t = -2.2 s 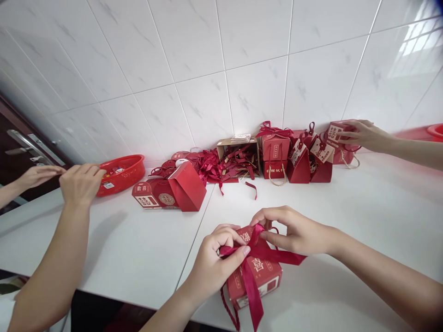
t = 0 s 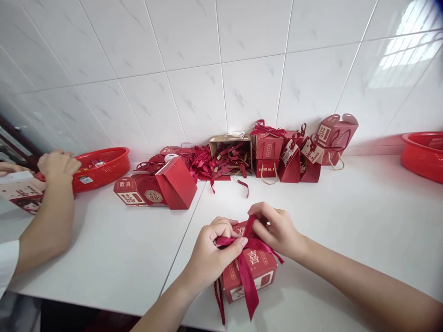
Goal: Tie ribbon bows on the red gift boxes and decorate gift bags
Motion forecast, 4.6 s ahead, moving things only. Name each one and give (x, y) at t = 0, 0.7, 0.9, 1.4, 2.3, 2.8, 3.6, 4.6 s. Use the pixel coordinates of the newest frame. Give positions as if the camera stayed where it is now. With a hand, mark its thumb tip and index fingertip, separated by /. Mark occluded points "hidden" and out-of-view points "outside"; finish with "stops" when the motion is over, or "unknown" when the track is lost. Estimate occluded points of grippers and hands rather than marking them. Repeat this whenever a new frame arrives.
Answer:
red gift box with ribbon bow: hidden hidden hidden hidden hidden hidden (236, 261) (273, 200)
left hand: (243, 238)/(223, 248) (247, 241)/(227, 247) (248, 242)/(231, 249) (247, 244)/(228, 250) (251, 241)/(238, 244) (229, 221)/(237, 232) (239, 216)/(233, 242) (203, 243)/(203, 237)
right hand: (257, 219)/(252, 219) (252, 227)/(252, 232) (253, 220)/(257, 228) (246, 211)/(270, 226) (249, 210)/(272, 224) (267, 238)/(256, 222) (248, 242)/(249, 248) (283, 181)/(286, 185)

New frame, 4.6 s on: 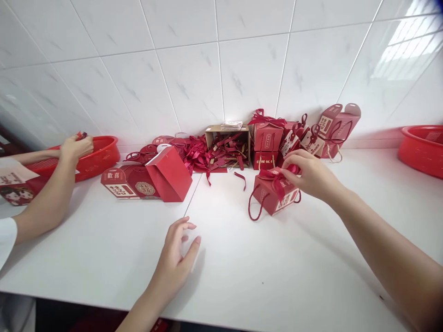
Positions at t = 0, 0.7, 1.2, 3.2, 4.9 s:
red gift box with ribbon bow: (276, 192) (264, 168) (247, 171) stops
left hand: (196, 238)/(197, 232) (207, 251)/(205, 247) (204, 250)/(205, 250) (200, 254)/(203, 252) (200, 254)/(205, 255)
right hand: (282, 173)/(285, 177) (268, 184)/(264, 181) (252, 205)/(244, 198) (240, 169)/(244, 170) (245, 171)/(262, 180)

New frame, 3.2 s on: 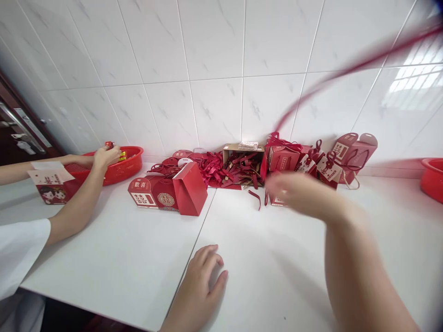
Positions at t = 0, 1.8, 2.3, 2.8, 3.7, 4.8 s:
long red satin ribbon: (332, 76) (234, 206) (234, 147) (234, 122) (232, 181) hidden
dark red handle strap: (257, 196) (257, 196) (257, 196) (257, 196) (249, 187) (243, 203)
left hand: (220, 272)/(223, 271) (221, 272)/(224, 274) (219, 272)/(224, 274) (218, 272)/(224, 273) (214, 149)/(209, 154) (239, 167)/(242, 179)
right hand: (263, 189)/(267, 190) (271, 192)/(288, 203) unknown

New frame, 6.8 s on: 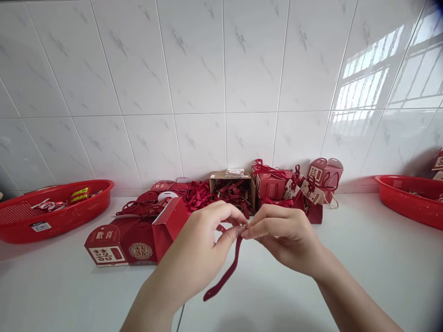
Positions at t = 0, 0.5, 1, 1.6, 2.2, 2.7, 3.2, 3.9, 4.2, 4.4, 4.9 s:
dark red handle strap: (230, 268) (246, 275) (245, 269) (251, 271) (267, 283) (250, 275) (268, 315) (265, 308) (245, 268) (242, 246) (236, 246)
cartoon couple gift bag: (4, 255) (4, 255) (4, 255) (4, 255) (4, 255) hidden hidden (234, 237) (234, 225) (242, 239) (255, 248)
left hand: (239, 223)/(247, 227) (254, 227)/(256, 230) (256, 226)/(259, 224) (258, 226)/(259, 226) (273, 226)/(272, 226) unknown
right hand: (255, 231)/(243, 242) (254, 239)/(255, 242) (252, 235)/(260, 236) (258, 236)/(266, 240) (275, 237)/(281, 227) (280, 237)/(284, 237) (286, 254)/(294, 260) (291, 253)/(298, 259) (271, 236)/(276, 240) (259, 219)/(262, 223) (258, 217)/(258, 222)

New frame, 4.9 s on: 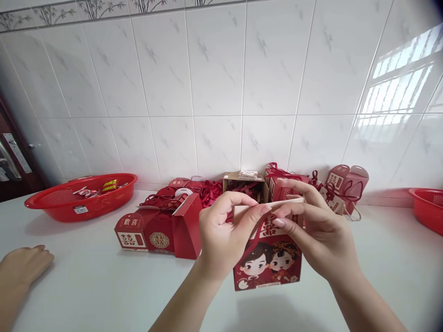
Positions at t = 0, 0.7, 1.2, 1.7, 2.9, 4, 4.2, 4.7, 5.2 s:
dark red handle strap: (253, 242) (259, 221) (260, 212) (239, 218) (254, 225) (285, 252) (283, 245) (268, 228) (270, 219)
cartoon couple gift bag: (268, 249) (281, 230) (283, 230) (268, 250) (272, 243) (297, 230) (292, 228) (266, 235) (266, 242)
left hand: (264, 205)/(256, 209) (267, 231)/(250, 212) (245, 218)/(241, 224) (236, 201)/(234, 191) (257, 221)/(274, 225) (269, 230)/(288, 236) (268, 225)/(286, 234) (268, 219)/(258, 211) (269, 215)/(252, 192)
right hand: (276, 217)/(275, 221) (284, 201)/(297, 190) (285, 200)/(300, 192) (267, 238)/(280, 227) (274, 238)/(288, 229) (291, 234)/(317, 237) (289, 231)/(315, 235) (278, 228)/(301, 226) (276, 215)/(296, 216)

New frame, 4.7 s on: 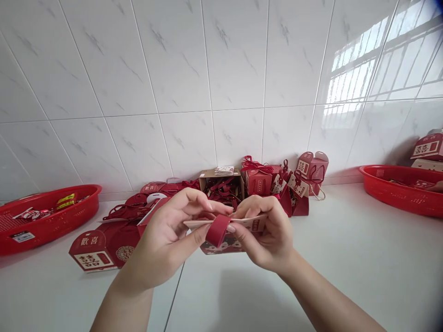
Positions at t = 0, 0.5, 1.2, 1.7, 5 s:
dark red handle strap: (218, 231) (223, 220) (146, 175) (170, 186) hidden
cartoon couple gift bag: (227, 235) (227, 242) (201, 199) (223, 189) (294, 187)
left hand: (217, 222)/(208, 215) (221, 217)/(208, 194) (163, 182)/(142, 168) (169, 196)/(162, 171) unknown
right hand: (232, 228)/(249, 224) (229, 216)/(248, 213) (221, 214)/(219, 193) (244, 188)/(239, 183) (299, 193)/(304, 191)

